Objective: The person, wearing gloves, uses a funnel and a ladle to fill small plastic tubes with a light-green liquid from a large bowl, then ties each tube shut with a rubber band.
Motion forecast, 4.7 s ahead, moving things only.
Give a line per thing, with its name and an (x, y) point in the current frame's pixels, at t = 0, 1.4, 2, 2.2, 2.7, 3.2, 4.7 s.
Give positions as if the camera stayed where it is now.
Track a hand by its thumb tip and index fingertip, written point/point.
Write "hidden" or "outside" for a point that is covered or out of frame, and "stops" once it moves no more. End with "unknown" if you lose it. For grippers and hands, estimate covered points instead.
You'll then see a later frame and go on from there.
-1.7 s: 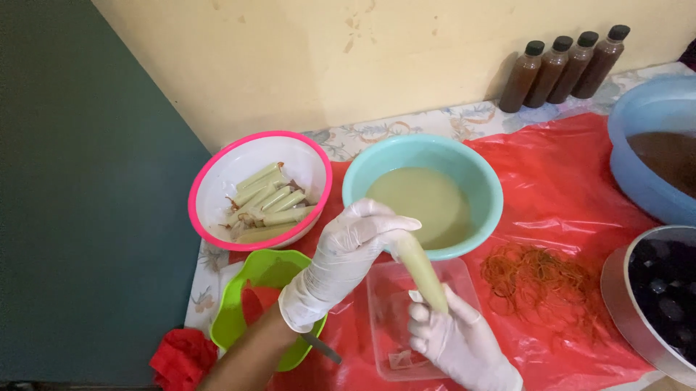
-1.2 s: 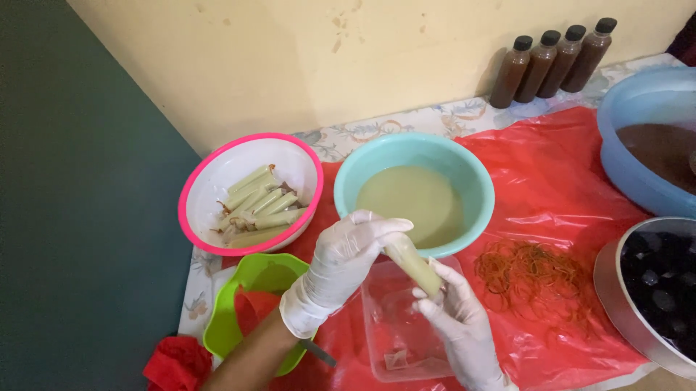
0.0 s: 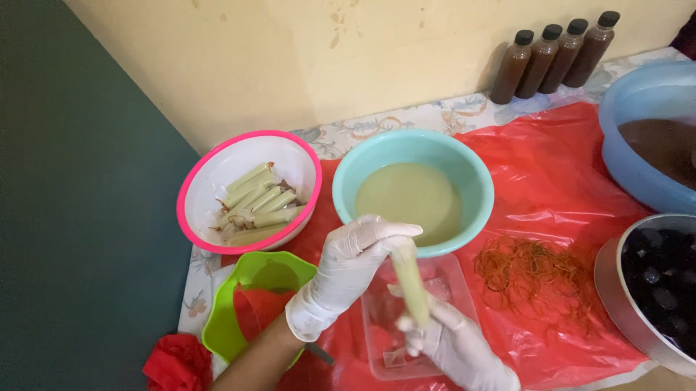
plastic tube of light-green liquid: (410, 282) (397, 276) (405, 251) (424, 253) (413, 253) (417, 271) hidden
left hand: (400, 237)/(414, 235) (404, 242)/(406, 247) (397, 204)/(410, 208) (396, 212)/(412, 217) (390, 219)/(402, 218) (395, 241)/(406, 240) (480, 379)/(480, 374)
right hand: (428, 298)/(400, 293) (441, 295)/(461, 251) (419, 299)/(406, 293) (452, 295)/(443, 270) (424, 295)/(433, 256) (447, 283)/(423, 277) (470, 300)/(461, 277)

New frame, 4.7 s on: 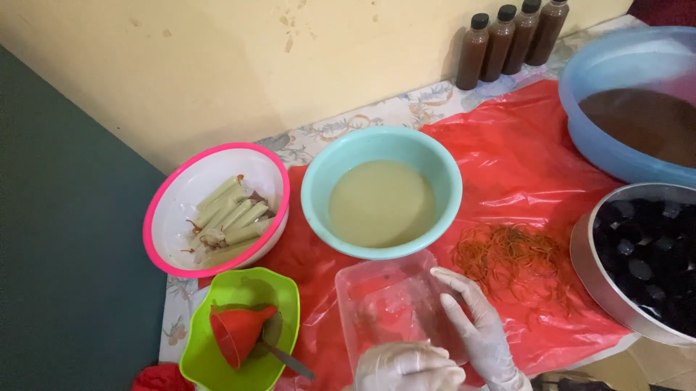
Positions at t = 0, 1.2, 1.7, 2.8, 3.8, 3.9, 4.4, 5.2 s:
plastic tube of light-green liquid: hidden (301, 378) (287, 381) (362, 302) (401, 288) (402, 291) (398, 301) (395, 302)
orange rubber band: hidden hidden hidden hidden (494, 244) (484, 248) (460, 244) (459, 255)
metal ladle: (275, 350) (263, 341) (258, 345) (245, 369) stops
left hand: (455, 380)/(454, 375) (251, 347)/(261, 331) (251, 383)/(268, 362) (362, 284)/(364, 280) (406, 270)/(411, 264) (411, 276)/(409, 272) (406, 286)/(410, 283) (403, 282)/(407, 279)
right hand: (443, 298)/(433, 275) (426, 300)/(419, 275) (484, 281)/(480, 255) (538, 242)/(527, 226) (510, 249)/(506, 245) (498, 252)/(494, 246) (472, 245)/(467, 237) (466, 256)/(461, 245)

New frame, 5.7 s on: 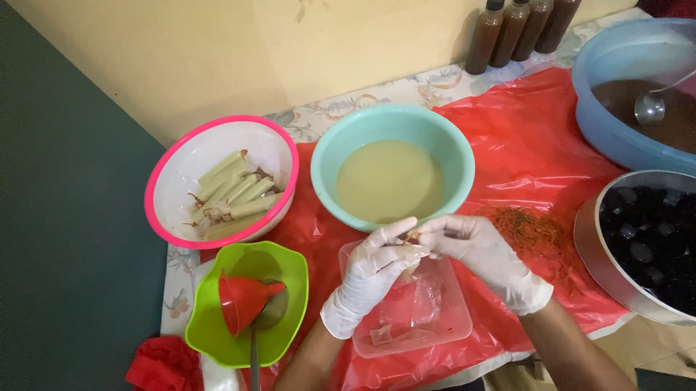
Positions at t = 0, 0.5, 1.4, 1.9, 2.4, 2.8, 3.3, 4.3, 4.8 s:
plastic tube of light-green liquid: (407, 272) (407, 270) (405, 274) (418, 250) (396, 342) (458, 339) (423, 345) (409, 309) (398, 278)
orange rubber band: (412, 237) (423, 237) (419, 243) (419, 266) (420, 288) hidden hidden (404, 269) (400, 270)
left hand: (418, 255)/(419, 246) (417, 253)/(416, 245) (421, 257)/(418, 247) (422, 244)/(418, 249) (411, 286)/(420, 282) (414, 287)/(419, 289) (418, 280)/(425, 285) (401, 274)/(403, 269) (390, 277)/(403, 268)
right hand: (419, 239)/(414, 232) (432, 240)/(427, 234) (416, 247)/(410, 242) (416, 312)/(412, 317) (427, 295)/(423, 297) (407, 323)/(401, 323) (417, 304)/(419, 324) (424, 276)/(412, 271) (414, 272)/(406, 262)

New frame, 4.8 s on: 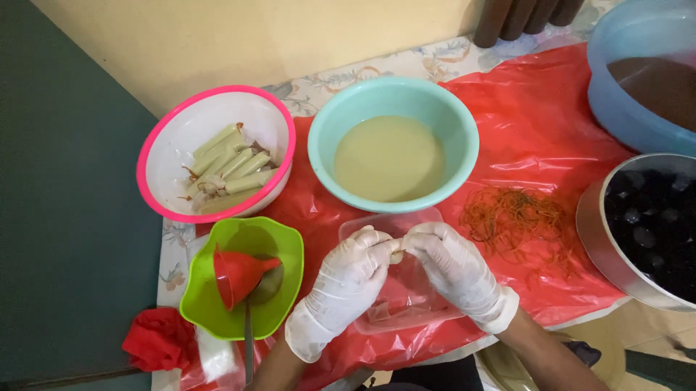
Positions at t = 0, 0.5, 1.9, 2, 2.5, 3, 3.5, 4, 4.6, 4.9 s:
left hand: (387, 255)/(401, 247) (389, 249)/(389, 243) (402, 239)/(394, 235) (408, 243)/(399, 232) (405, 251)/(391, 236) (408, 243)/(404, 223) (403, 235)/(406, 231) (403, 238)/(403, 232) stops
right hand: (412, 251)/(404, 241) (419, 242)/(412, 243) (420, 241)/(416, 234) (414, 242)/(407, 233) (403, 251)/(395, 249) (409, 239)/(404, 240) (411, 241)/(405, 236) (410, 242)/(405, 237) (406, 236)/(402, 232) (403, 239)/(404, 232)

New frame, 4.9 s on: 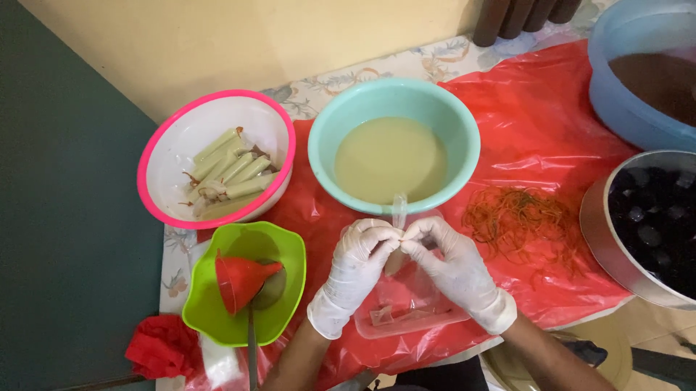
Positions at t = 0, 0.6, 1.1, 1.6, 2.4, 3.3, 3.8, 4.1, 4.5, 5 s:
plastic tube of light-green liquid: (395, 258) (400, 259) (404, 252) (395, 255) (390, 268) (398, 269) (404, 261) (407, 250) (395, 251) (382, 253)
orange rubber band: (401, 239) (409, 245) (408, 234) (406, 234) hidden hidden (407, 246) (402, 241) (396, 234) (384, 240)
left hand: (402, 239)/(401, 239) (405, 242)/(406, 242) (412, 256)/(414, 255) (405, 238)/(404, 229) (389, 241)/(397, 247) (410, 259)/(402, 255) (414, 271)/(408, 260) (416, 264)/(412, 262) (386, 240)/(383, 238) (379, 235)/(376, 234)
right hand: (404, 242)/(405, 235) (410, 235)/(404, 211) (407, 225)/(400, 225) (418, 240)/(420, 213) (386, 265)/(375, 248) (411, 254)/(398, 249) (422, 236)/(411, 233) (402, 246)/(397, 219) (411, 235)/(408, 229) (410, 263)/(389, 261)

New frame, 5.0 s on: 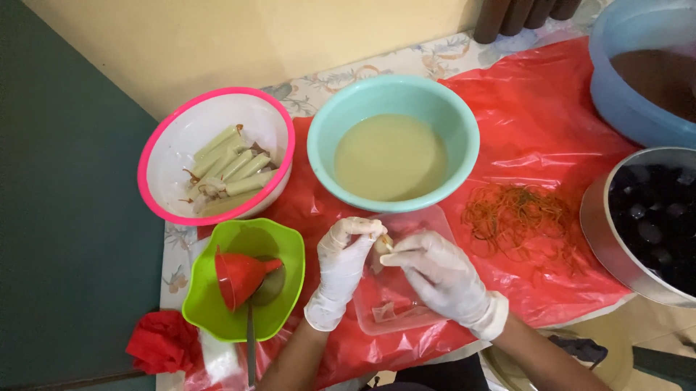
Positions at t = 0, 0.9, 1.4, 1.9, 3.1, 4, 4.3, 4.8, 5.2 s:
plastic tube of light-green liquid: (381, 251) (374, 262) (379, 276) (390, 257) (393, 257) (382, 266) (384, 269) (380, 262) (381, 261)
orange rubber band: (383, 238) (380, 242) (382, 242) (398, 236) (394, 240) (384, 237) (384, 236) (375, 229) (376, 230)
left hand: (378, 233)/(374, 232) (379, 234)/(376, 236) (388, 238)/(386, 236) (390, 242)/(396, 224) (395, 240)/(394, 241) (393, 242)/(394, 242) (393, 242)/(390, 241) (387, 235)/(388, 233) (387, 234)/(389, 232)
right hand: (409, 260)/(388, 259) (381, 250)/(381, 234) (384, 245)/(380, 241) (407, 236)/(403, 237) (400, 248)/(397, 228) (389, 260)/(394, 229) (394, 246)/(389, 237) (371, 218)/(371, 214) (373, 216)/(372, 210)

